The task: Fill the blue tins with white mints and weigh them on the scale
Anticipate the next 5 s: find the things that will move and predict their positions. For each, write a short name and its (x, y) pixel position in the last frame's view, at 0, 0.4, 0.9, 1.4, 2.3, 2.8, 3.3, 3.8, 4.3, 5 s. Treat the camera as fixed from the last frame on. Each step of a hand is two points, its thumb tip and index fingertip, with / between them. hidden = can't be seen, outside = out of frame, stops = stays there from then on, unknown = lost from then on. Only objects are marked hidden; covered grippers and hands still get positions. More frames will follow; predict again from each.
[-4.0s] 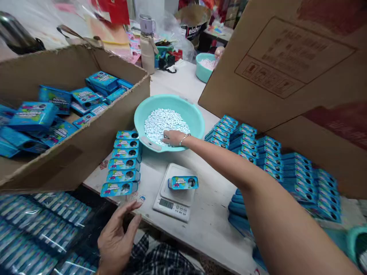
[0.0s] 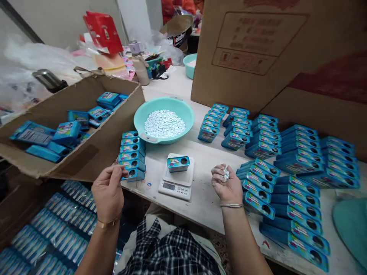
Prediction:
handful of white mints: (226, 174) (223, 173) (199, 153) (190, 150) (190, 150) (197, 151) (217, 153) (214, 154) (193, 152) (220, 159)
left hand: (118, 167)/(122, 169) (130, 193)/(131, 190) (173, 174)/(168, 154) (183, 167)/(182, 156) (183, 167)/(182, 156) (182, 170)/(177, 150) (160, 160)/(156, 146) (162, 162)/(160, 150) (181, 169)/(180, 155) (159, 162)/(157, 152)
right hand: (225, 166)/(227, 167) (221, 162)/(224, 165) (201, 135)/(200, 138) (190, 134)/(190, 138) (190, 135)/(190, 139) (200, 133)/(199, 136) (219, 136)/(219, 139) (217, 139)/(216, 140) (194, 136)/(194, 138) (224, 144)/(222, 144)

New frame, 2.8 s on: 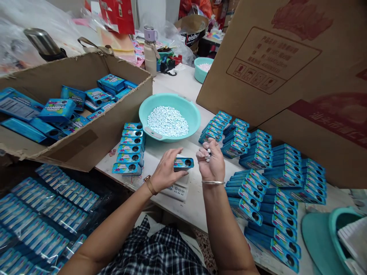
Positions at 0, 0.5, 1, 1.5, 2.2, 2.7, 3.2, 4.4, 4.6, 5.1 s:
handful of white mints: (208, 154) (226, 159) (222, 160) (203, 155) (225, 165) (210, 161) (202, 159) (220, 161) stops
left hand: (187, 171)/(185, 150) (170, 158)/(167, 143) (172, 161)/(171, 147) (186, 170)/(188, 156) (168, 160)/(166, 150) (179, 164)/(181, 156) (200, 159)/(203, 155) (180, 146)/(182, 142) (183, 149)/(186, 146) (185, 147)/(187, 142)
right hand: (213, 137)/(212, 140) (231, 143)/(230, 146) (226, 146)/(226, 147) (207, 139)/(206, 142) (231, 151)/(230, 151) (215, 145)/(214, 146) (208, 142)/(205, 145) unknown

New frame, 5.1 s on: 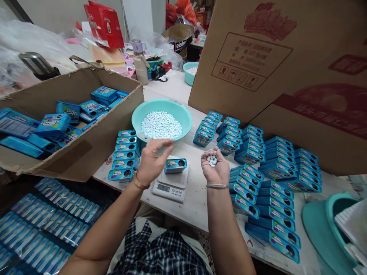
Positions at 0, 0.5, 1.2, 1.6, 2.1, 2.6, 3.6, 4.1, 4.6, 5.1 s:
handful of white mints: (212, 160) (204, 157) (200, 155) (201, 153) (202, 155) (200, 155) (194, 154) (200, 154) (211, 157) (213, 157)
left hand: (174, 148)/(177, 144) (181, 156)/(184, 147) (202, 165)/(203, 162) (203, 162)/(205, 162) (203, 164)/(204, 164) (199, 158)/(200, 158) (186, 160)/(187, 160) (183, 160)/(183, 160) (179, 158)/(180, 158) (183, 162)/(183, 164)
right hand: (216, 149)/(217, 148) (210, 147)/(209, 146) (202, 147)/(201, 147) (201, 147)/(202, 147) (201, 145)/(202, 148) (203, 145)/(204, 145) (200, 143)/(198, 144) (202, 144)/(203, 144) (213, 146)/(215, 146) (214, 148)/(216, 148)

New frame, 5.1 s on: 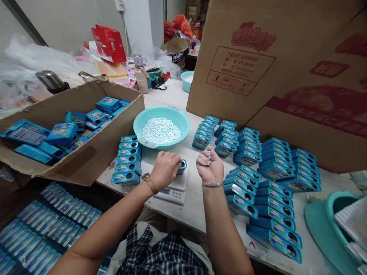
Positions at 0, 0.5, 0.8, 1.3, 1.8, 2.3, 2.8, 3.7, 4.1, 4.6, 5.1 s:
blue mint tin: (180, 167) (182, 167) (183, 167) (221, 162) (216, 160) stops
blue mint tin: (243, 206) (243, 206) (243, 206) (243, 206) (244, 214) (181, 166) (174, 163) (179, 164) stops
handful of white mints: (209, 158) (202, 162) (237, 178) (329, 233) (315, 225) (261, 191) (207, 162) (190, 153) (187, 153) (186, 154) (184, 155)
left hand: (181, 163)/(181, 165) (199, 160)/(202, 157) (183, 169)/(185, 157) (216, 163)/(225, 156) (236, 214)/(251, 210) (180, 168)/(185, 159) (149, 169)/(140, 153) (185, 169)/(184, 155) (185, 168)/(183, 159) stops
right hand: (210, 149)/(211, 149) (206, 154)/(207, 154) (239, 166)/(243, 169) (331, 218)/(338, 224) (314, 210)/(323, 218) (266, 180)/(266, 182) (211, 153)/(210, 154) (196, 142)/(194, 144) (192, 141)/(189, 145) stops

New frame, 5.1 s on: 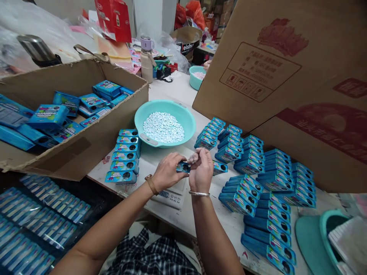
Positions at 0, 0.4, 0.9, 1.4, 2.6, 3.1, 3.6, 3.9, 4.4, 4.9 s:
blue mint tin: (182, 167) (180, 167) (180, 168) (180, 168) (180, 168) (212, 176) (216, 176) stops
blue mint tin: (238, 204) (238, 204) (238, 204) (238, 204) (238, 204) (238, 204) (245, 205) (238, 218) (178, 172) (177, 171)
handful of white mints: (192, 161) hidden hidden hidden (245, 198) (280, 226) (301, 241) (293, 237) (243, 189) hidden
left hand: (188, 174)/(187, 163) (185, 176)/(185, 156) (174, 170)/(176, 154) (177, 165)/(177, 164) (184, 163)/(184, 148) (212, 178)/(218, 171) (241, 213)/(254, 206) (232, 219)/(244, 215) (181, 176)/(182, 156) (141, 186)/(129, 170)
right hand: (203, 148)/(199, 151) (215, 147)/(211, 150) (223, 150)/(219, 153) (221, 152)/(218, 155) (247, 184)/(249, 187) (284, 211)/(288, 216) (309, 226)/(312, 231) (298, 224)/(306, 229) (248, 174)/(247, 178) (161, 121)/(165, 120)

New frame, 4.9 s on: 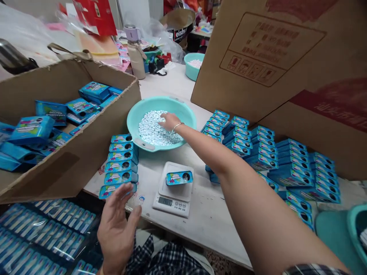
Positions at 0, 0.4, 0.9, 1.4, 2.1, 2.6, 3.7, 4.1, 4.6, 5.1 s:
blue mint tin: (179, 178) (179, 178) (178, 179) (183, 174) (180, 178) (180, 178) (180, 178) (180, 178) (197, 188) (206, 191)
handful of white mints: hidden hidden (177, 125) (199, 167) (228, 167) (248, 197) (229, 199) (229, 197) (215, 194) (219, 196)
left hand: (137, 204)/(122, 186) (145, 204)/(135, 187) (174, 190)/(167, 165) (191, 183)/(192, 172) (180, 188)/(173, 162) (155, 184)/(158, 172) (189, 176)/(189, 163) (174, 188)/(166, 162) (197, 191)/(203, 183) (203, 196)/(210, 192)
right hand: (157, 122)/(161, 120) (155, 130)/(160, 132) (176, 110)/(176, 117) (208, 145)/(203, 154) (228, 154)/(231, 163) (249, 185)/(252, 191) (229, 180)/(233, 187) (233, 184)/(233, 184) (220, 180)/(220, 181) (223, 184)/(223, 184)

